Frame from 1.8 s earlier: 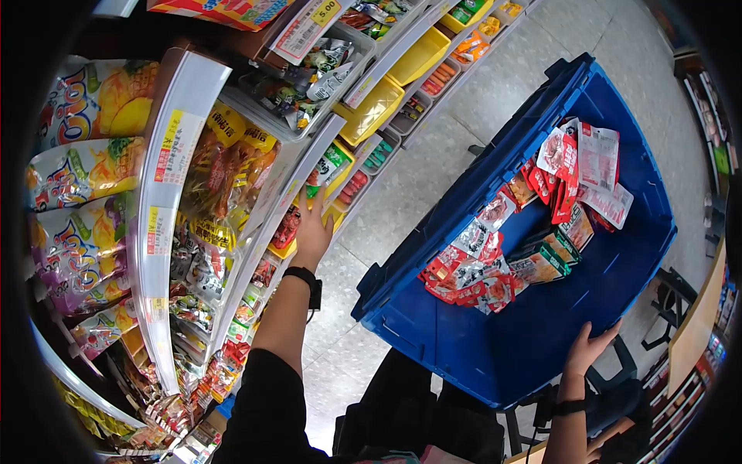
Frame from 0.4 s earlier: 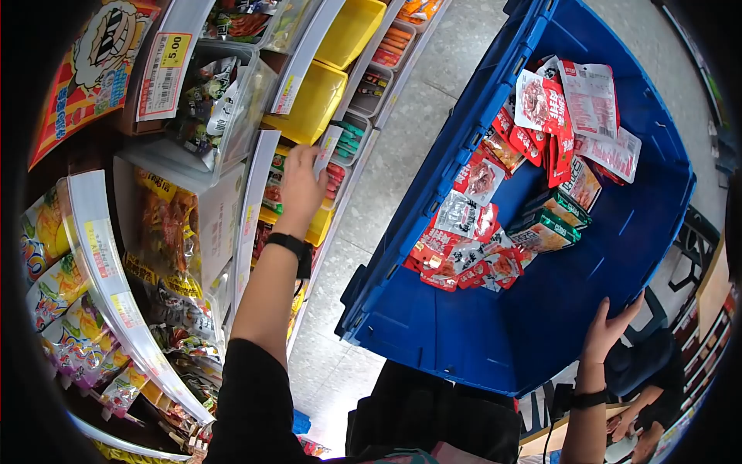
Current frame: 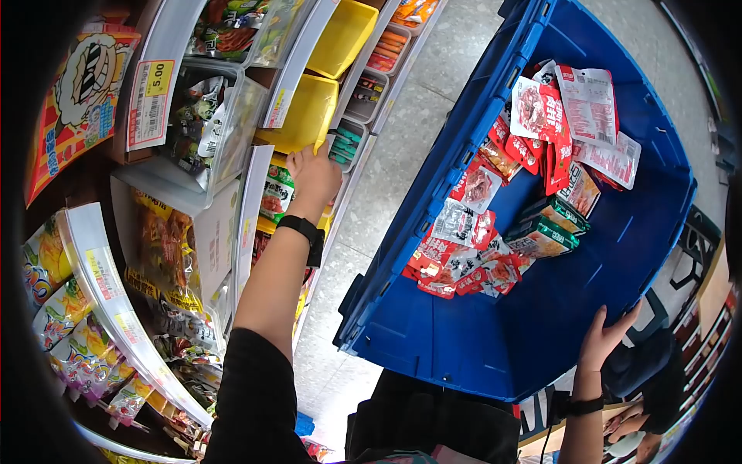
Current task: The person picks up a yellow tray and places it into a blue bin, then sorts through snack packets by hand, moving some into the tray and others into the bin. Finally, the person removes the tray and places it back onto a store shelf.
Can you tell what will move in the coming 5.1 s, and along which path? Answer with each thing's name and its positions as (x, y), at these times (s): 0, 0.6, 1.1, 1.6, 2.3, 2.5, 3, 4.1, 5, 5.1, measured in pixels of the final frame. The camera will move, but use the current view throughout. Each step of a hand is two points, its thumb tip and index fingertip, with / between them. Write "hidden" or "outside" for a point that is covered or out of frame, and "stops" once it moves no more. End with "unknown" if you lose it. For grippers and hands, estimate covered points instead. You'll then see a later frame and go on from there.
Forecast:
left hand: (332, 165)/(323, 141) (369, 160)/(364, 143) (325, 157)/(333, 147) (327, 155)/(336, 139) (336, 153)/(343, 139) (334, 154)/(342, 139) (327, 157)/(337, 140) (382, 272)/(387, 240) (476, 263)/(471, 236) (481, 261)/(477, 236)

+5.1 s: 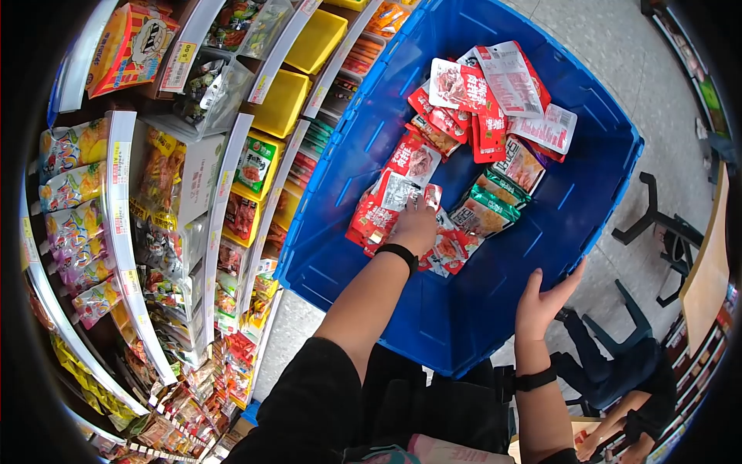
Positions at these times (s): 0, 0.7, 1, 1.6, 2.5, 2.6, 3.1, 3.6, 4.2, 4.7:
red and white snack packet with black lettering: (406, 193) (406, 196) (407, 192) (408, 195) (408, 183) (407, 183) (407, 182) (430, 169) stops
red snack packet with meat picture: hidden hidden hidden hidden hidden hidden hidden (438, 223) (449, 234) (451, 242)
left hand: (423, 231)/(422, 209) (389, 240)/(387, 228) (383, 239)/(380, 228) (401, 228)/(409, 224) (373, 213)/(374, 211) (370, 212)/(373, 210) (375, 204)/(377, 203) (421, 204)/(418, 187) (433, 232)/(422, 203) (426, 195)/(419, 168)

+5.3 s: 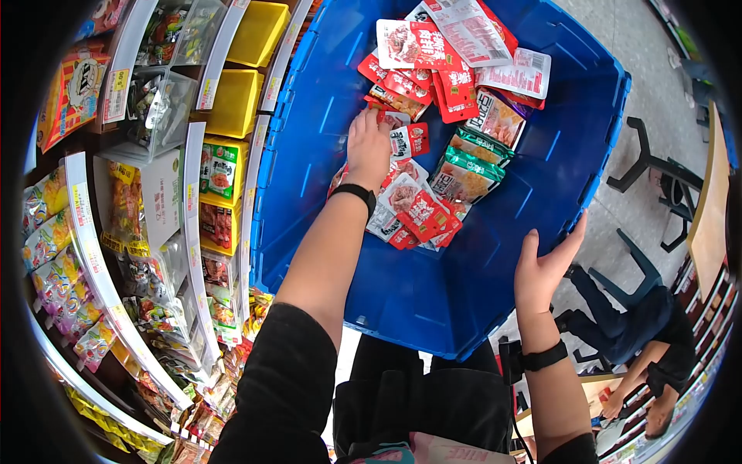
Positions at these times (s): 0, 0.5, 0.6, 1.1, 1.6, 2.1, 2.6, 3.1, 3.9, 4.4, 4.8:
bunch of red and white snack packets: (413, 46) (413, 46) (413, 46) (413, 46) (428, 52) (451, 73) (446, 68) (421, 151) (430, 259) (427, 254) (436, 261)
red and white snack packet with black lettering: (400, 143) (406, 147) (409, 154) (405, 226) stops
left hand: (387, 140)/(384, 127) (393, 163)/(389, 142) (395, 167)/(388, 150) (445, 120)/(448, 97) (417, 73)/(398, 41) (461, 90)/(439, 91) (449, 84)/(427, 77) (415, 167)/(405, 145) (400, 272)/(427, 279) (413, 280)/(426, 290) (408, 275)/(424, 279)

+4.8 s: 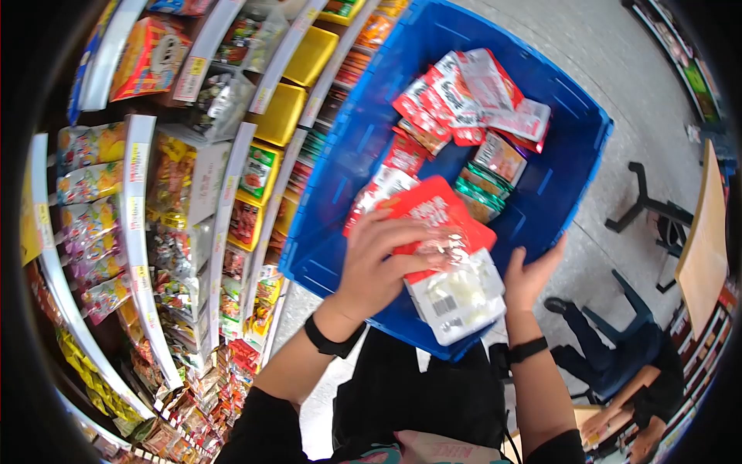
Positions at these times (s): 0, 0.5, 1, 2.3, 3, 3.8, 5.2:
yellow plastic tray: (278, 114) (278, 114) (278, 114) (282, 112) (252, 101) (484, 181) (493, 188)
bunch of red and white snack packets: (443, 253) (279, 170) (293, 164) (300, 149) (257, 171) (436, 263) (482, 215)
left hand: (422, 260)/(435, 259) (285, 204)/(273, 178) (282, 182)/(271, 167) (289, 164)/(285, 149) (235, 197)/(235, 166) (415, 243)/(428, 237) (462, 213)/(466, 200)
right hand: (523, 250)/(566, 233) (526, 252)/(565, 234) (529, 253)/(566, 235) (532, 253)/(567, 235) (528, 253)/(566, 234) (542, 244)/(563, 232) (539, 242)/(565, 233)

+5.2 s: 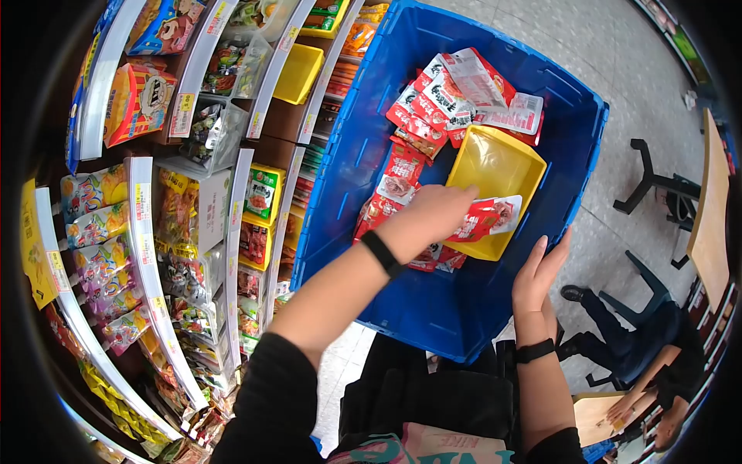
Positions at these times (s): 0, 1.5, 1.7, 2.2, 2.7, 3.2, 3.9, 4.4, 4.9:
bunch of red and white snack packets: (485, 218) (474, 208) (481, 197) stops
red and white snack packet with black lettering: (425, 255) (425, 255) (425, 255) (425, 255) (423, 247) (414, 251) (417, 171) stops
left hand: (464, 218)/(467, 204) (438, 212)/(441, 192) (442, 201)/(444, 182) (417, 196)/(411, 190) (419, 242)/(419, 230) (409, 228)/(404, 219) (397, 235)/(391, 221) (403, 257)/(397, 244) (384, 246)/(381, 228)

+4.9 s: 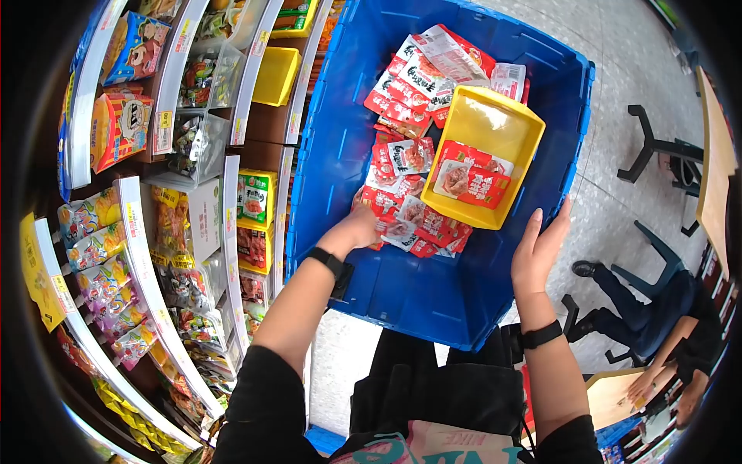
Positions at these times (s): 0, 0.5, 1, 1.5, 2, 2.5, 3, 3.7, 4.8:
bunch of red and white snack packets: (472, 176) (472, 176) (472, 176) (472, 176) (481, 162) (481, 150) (486, 147) (488, 153) (480, 143)
red snack packet with meat picture: (380, 205) (446, 218) (489, 188) (487, 187) (486, 189) (490, 181) (489, 190) (484, 195) (477, 189)
left hand: (379, 237)/(374, 219) (419, 213)/(416, 189) (474, 178)/(485, 155) (471, 170)/(479, 150) (466, 177)/(474, 165) (468, 174)/(476, 166) (473, 174)/(478, 171) (485, 155)/(498, 135) (458, 182)/(466, 172)

